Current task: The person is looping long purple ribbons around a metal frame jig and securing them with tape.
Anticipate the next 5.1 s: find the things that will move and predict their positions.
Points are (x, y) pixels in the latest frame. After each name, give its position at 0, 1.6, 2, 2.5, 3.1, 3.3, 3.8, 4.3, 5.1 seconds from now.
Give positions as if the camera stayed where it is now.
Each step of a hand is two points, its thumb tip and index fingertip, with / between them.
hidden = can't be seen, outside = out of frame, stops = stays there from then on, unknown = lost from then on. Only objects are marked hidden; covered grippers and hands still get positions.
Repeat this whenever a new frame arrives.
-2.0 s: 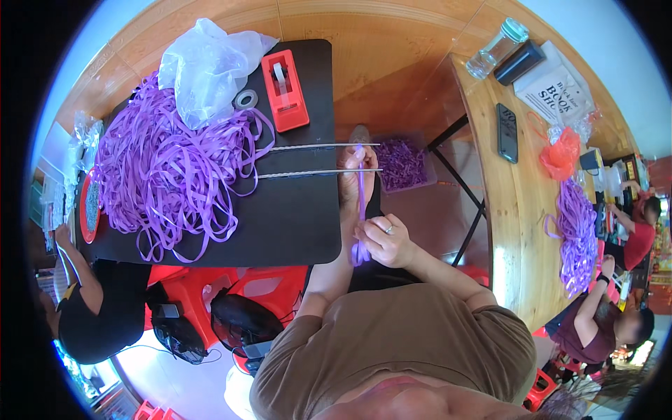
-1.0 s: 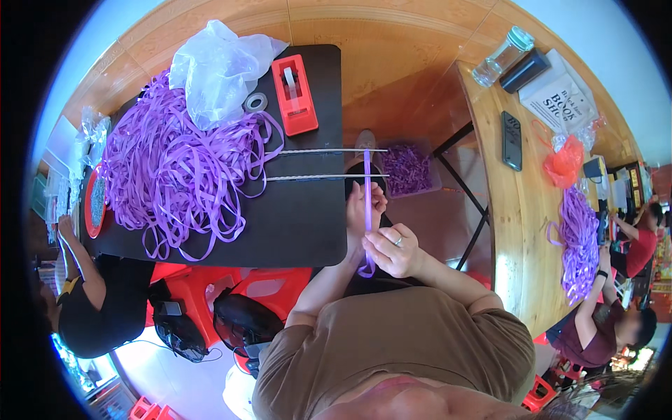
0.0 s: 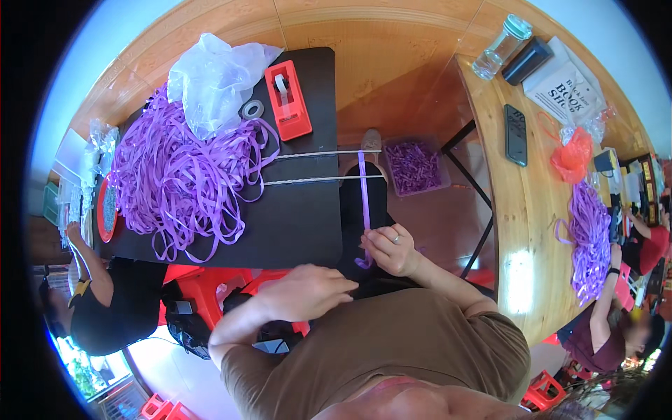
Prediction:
purple ribbon loop: (365, 206) (363, 205) (367, 211) (360, 134) (363, 168) (362, 168) (363, 188) (364, 193) (363, 194)
left hand: (344, 292)/(356, 275) (358, 153)/(364, 146) (338, 212)/(344, 209) (383, 253)/(388, 239) (360, 164)/(348, 147) (361, 164)/(367, 161) (366, 207)/(373, 204) (364, 228)/(372, 227) (360, 240)/(370, 239)
right hand: (368, 248)/(368, 243) (366, 251)/(368, 249) (373, 233)/(370, 222) (358, 102)/(354, 110) (355, 154)/(358, 159) (363, 161)/(362, 172) (393, 198)/(390, 197) (367, 205)/(365, 210) (366, 217)/(361, 223)

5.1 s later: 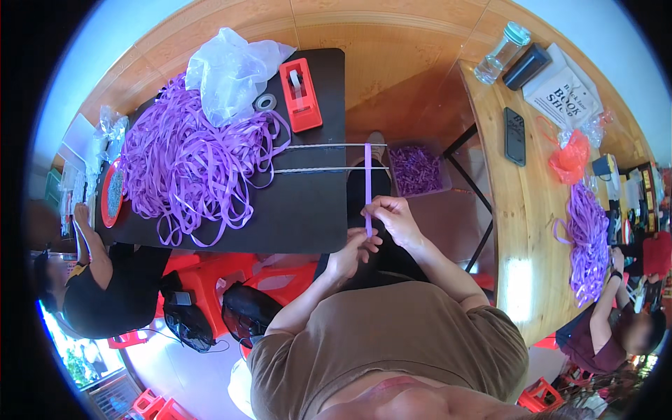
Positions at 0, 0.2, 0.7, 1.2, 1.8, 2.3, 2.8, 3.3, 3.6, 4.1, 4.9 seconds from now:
purple ribbon loop: (369, 187) (369, 187) (368, 186) (367, 179) (369, 155) (370, 149) (369, 161) stops
left hand: (364, 232)/(374, 232) (361, 227)/(371, 227) (366, 231)/(369, 232) (358, 234)/(364, 236) (379, 209)/(377, 196) (370, 165)/(362, 150) (370, 164)/(371, 156) (368, 170)/(369, 160) (377, 177)/(376, 171) (353, 173)/(372, 173) (337, 163)/(376, 167)
right hand: (371, 209)/(366, 215) (371, 210)/(367, 215) (375, 208)/(372, 208) (372, 233)/(367, 222) (379, 158)/(378, 150) (365, 134)/(368, 140) (375, 169)/(369, 165) (371, 181)/(366, 176) (370, 180)/(366, 180) (378, 181)/(373, 184) (316, 102)/(320, 102)

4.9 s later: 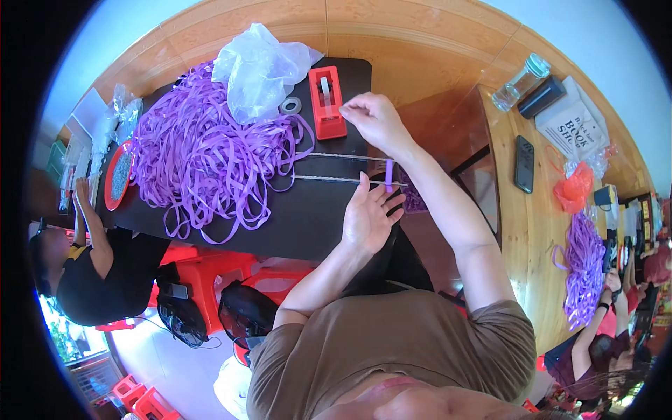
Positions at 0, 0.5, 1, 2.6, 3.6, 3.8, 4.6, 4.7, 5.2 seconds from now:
right hand: (344, 113)/(348, 113) (327, 99)/(331, 106) (333, 127)/(336, 134) (393, 173)/(399, 175) (388, 171)/(406, 166) (387, 173)/(406, 175) (390, 172)/(405, 177) (391, 172)/(405, 177) (390, 176)/(404, 170)

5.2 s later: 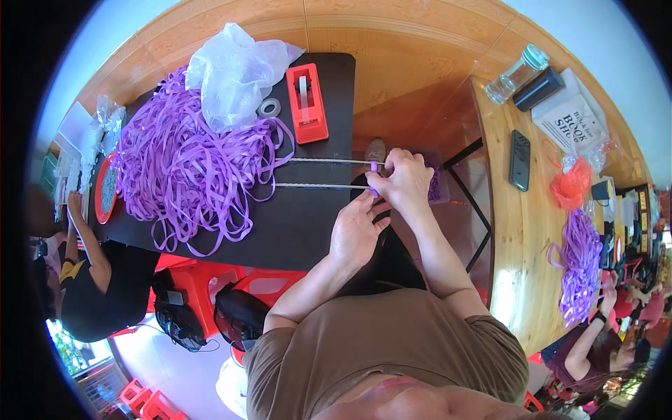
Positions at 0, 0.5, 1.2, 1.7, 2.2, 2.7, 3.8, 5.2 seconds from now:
right hand: (377, 177)/(392, 172) (376, 177)/(397, 165) (371, 172)/(382, 176) (398, 174)/(388, 177) (369, 178)/(365, 180) (364, 178)/(357, 174) (375, 173)/(378, 147) (388, 168)/(376, 161)

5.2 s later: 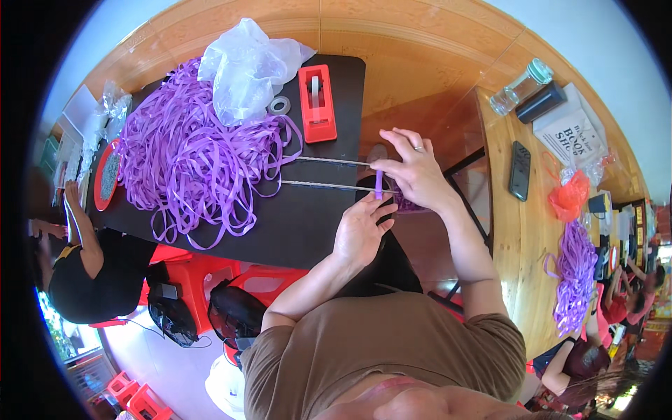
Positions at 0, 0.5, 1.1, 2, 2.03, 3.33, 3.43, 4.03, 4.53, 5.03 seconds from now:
purple ribbon loop: (379, 184) (379, 188) (379, 182) (379, 182) (379, 182) (416, 184) (437, 180) hidden hidden hidden
purple ribbon loop: hidden hidden hidden hidden hidden hidden hidden hidden (317, 207) (395, 201)
left hand: (369, 202)/(383, 193) (374, 202)/(385, 192) (372, 204)/(384, 192) (370, 204)/(386, 193) (369, 205)/(385, 193) (379, 209)/(387, 194) (382, 211)/(387, 194) (361, 233)/(362, 212) (367, 248)/(367, 243) (317, 223)/(317, 193)
right hand: (394, 172)/(383, 164) (375, 177)/(373, 171) (395, 184)/(389, 178) (388, 179)/(370, 183) (387, 179)/(369, 184) (415, 175)/(414, 165) (435, 172)/(435, 161) (437, 155)/(443, 146) (351, 221)/(337, 211) (480, 213)/(454, 207)

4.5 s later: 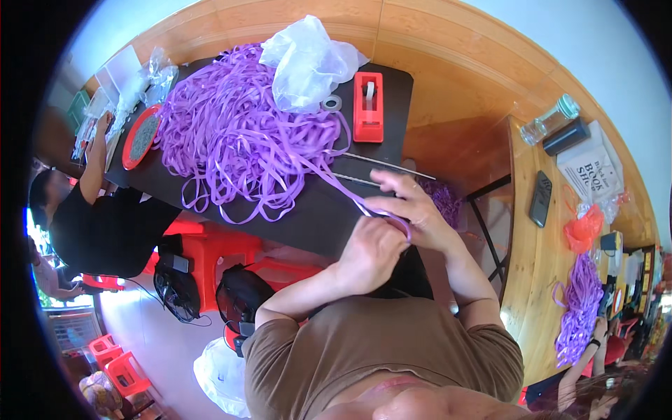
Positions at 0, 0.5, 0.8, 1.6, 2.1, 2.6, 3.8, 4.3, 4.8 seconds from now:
purple ribbon loop: (359, 199) (436, 202) (445, 203) (456, 232) (485, 240) (481, 242) (430, 244) (435, 211) (421, 195)
left hand: (399, 245)/(401, 240) (357, 215)/(365, 185) (317, 180)/(324, 174) (356, 206)/(373, 185) (272, 150)/(278, 143) (407, 248)/(422, 216) (430, 249)/(435, 238) (426, 220)/(431, 218) (413, 200)/(419, 195)
right hand: (388, 218)/(379, 205) (508, 221)/(485, 214) (545, 238)/(526, 230) (529, 252)/(508, 244) (555, 251)/(542, 239) (548, 246)/(526, 236) (435, 240)/(436, 228) (444, 194)/(448, 185) (425, 169)/(425, 160)

